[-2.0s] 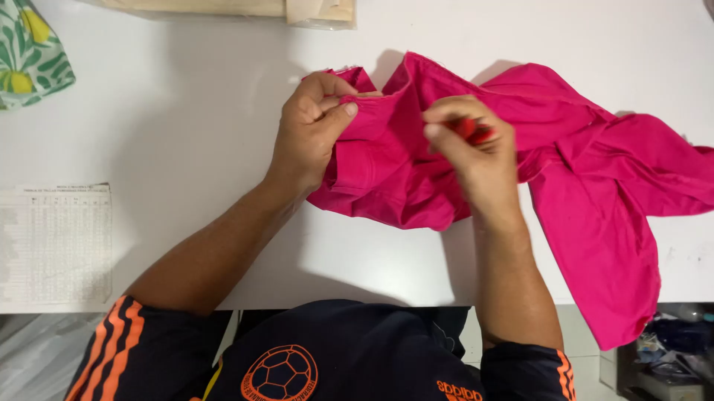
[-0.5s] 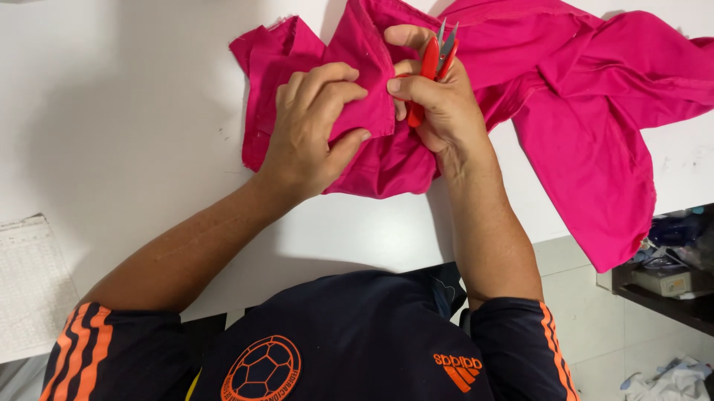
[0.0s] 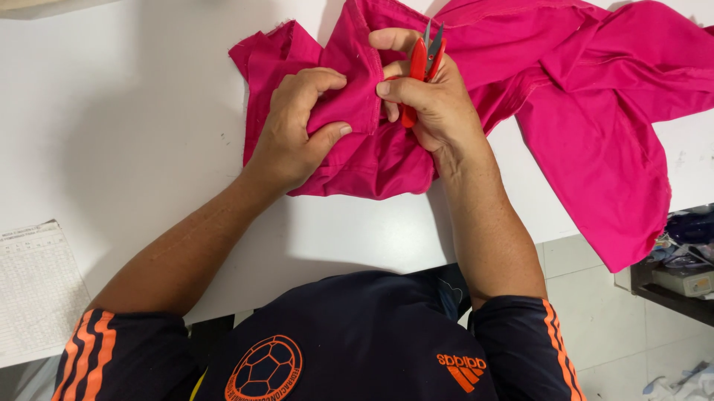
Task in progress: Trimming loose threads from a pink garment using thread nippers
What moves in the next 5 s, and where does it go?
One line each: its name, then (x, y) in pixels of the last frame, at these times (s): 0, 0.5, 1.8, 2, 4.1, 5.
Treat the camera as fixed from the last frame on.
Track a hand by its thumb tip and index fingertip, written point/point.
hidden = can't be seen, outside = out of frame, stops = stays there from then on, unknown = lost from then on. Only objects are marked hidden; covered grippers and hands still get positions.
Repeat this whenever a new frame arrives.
pink garment: (508, 84) (516, 86) (436, 84) (439, 91) (409, 102) (402, 105)
red thread nippers: (422, 67) (425, 60) (348, 45) (343, 42) hidden hidden
left hand: (348, 128)/(344, 86) (365, 153)/(352, 85) (268, 75)/(268, 61) (269, 69)/(272, 67) (323, 65)/(330, 62) (322, 71)/(329, 65)
right hand: (377, 91)/(372, 43) (373, 80)/(364, 53) (304, 65)/(307, 62) (303, 52)/(312, 66) unknown

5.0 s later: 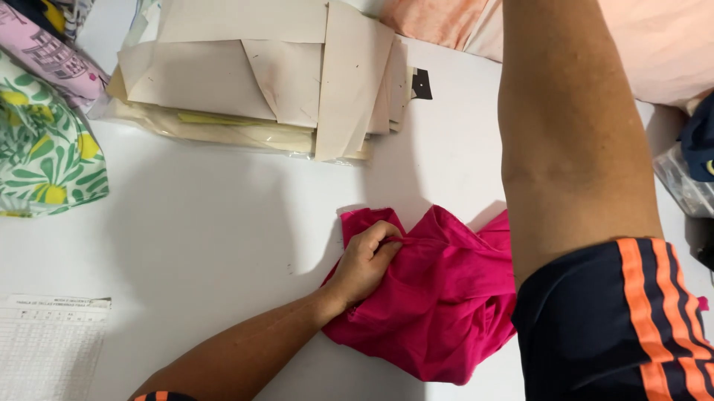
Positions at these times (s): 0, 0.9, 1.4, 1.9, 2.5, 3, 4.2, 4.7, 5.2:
pink garment: (457, 284) (485, 286) (477, 285) (506, 273) (514, 286) (489, 289) (492, 278) (502, 281) (517, 282)
red thread nippers: hidden hidden hidden (508, 129) (458, 248) (415, 238) (511, 82) (494, 115) (469, 166)
peach fabric: (485, 25) (574, 65) hidden hidden hidden hidden (566, 75) hidden hidden
left hand: (399, 244)/(406, 241) (397, 240)/(401, 236) (391, 234)/(394, 231) (385, 216)/(388, 215) (361, 213)/(359, 210) (340, 212)/(342, 208) (342, 213)/(344, 209) (339, 215)/(340, 210) (334, 209)/(335, 205)
right hand: (428, 55)/(424, 55) (451, 92)/(450, 91) unknown

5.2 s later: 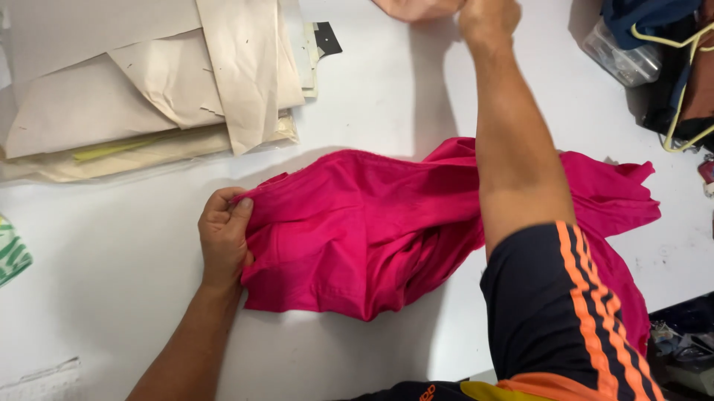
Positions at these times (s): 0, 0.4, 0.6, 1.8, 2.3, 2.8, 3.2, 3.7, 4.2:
pink garment: (446, 217) (442, 209) (429, 211) (419, 218) stops
red thread nippers: (368, 116) (329, 197) (312, 204) (292, 209) (289, 210) (287, 210) (284, 212) stops
left hand: (244, 199)/(245, 195) (274, 188)/(268, 181) (275, 192)/(271, 187) (275, 199)/(272, 188) (259, 189)/(268, 190) stops

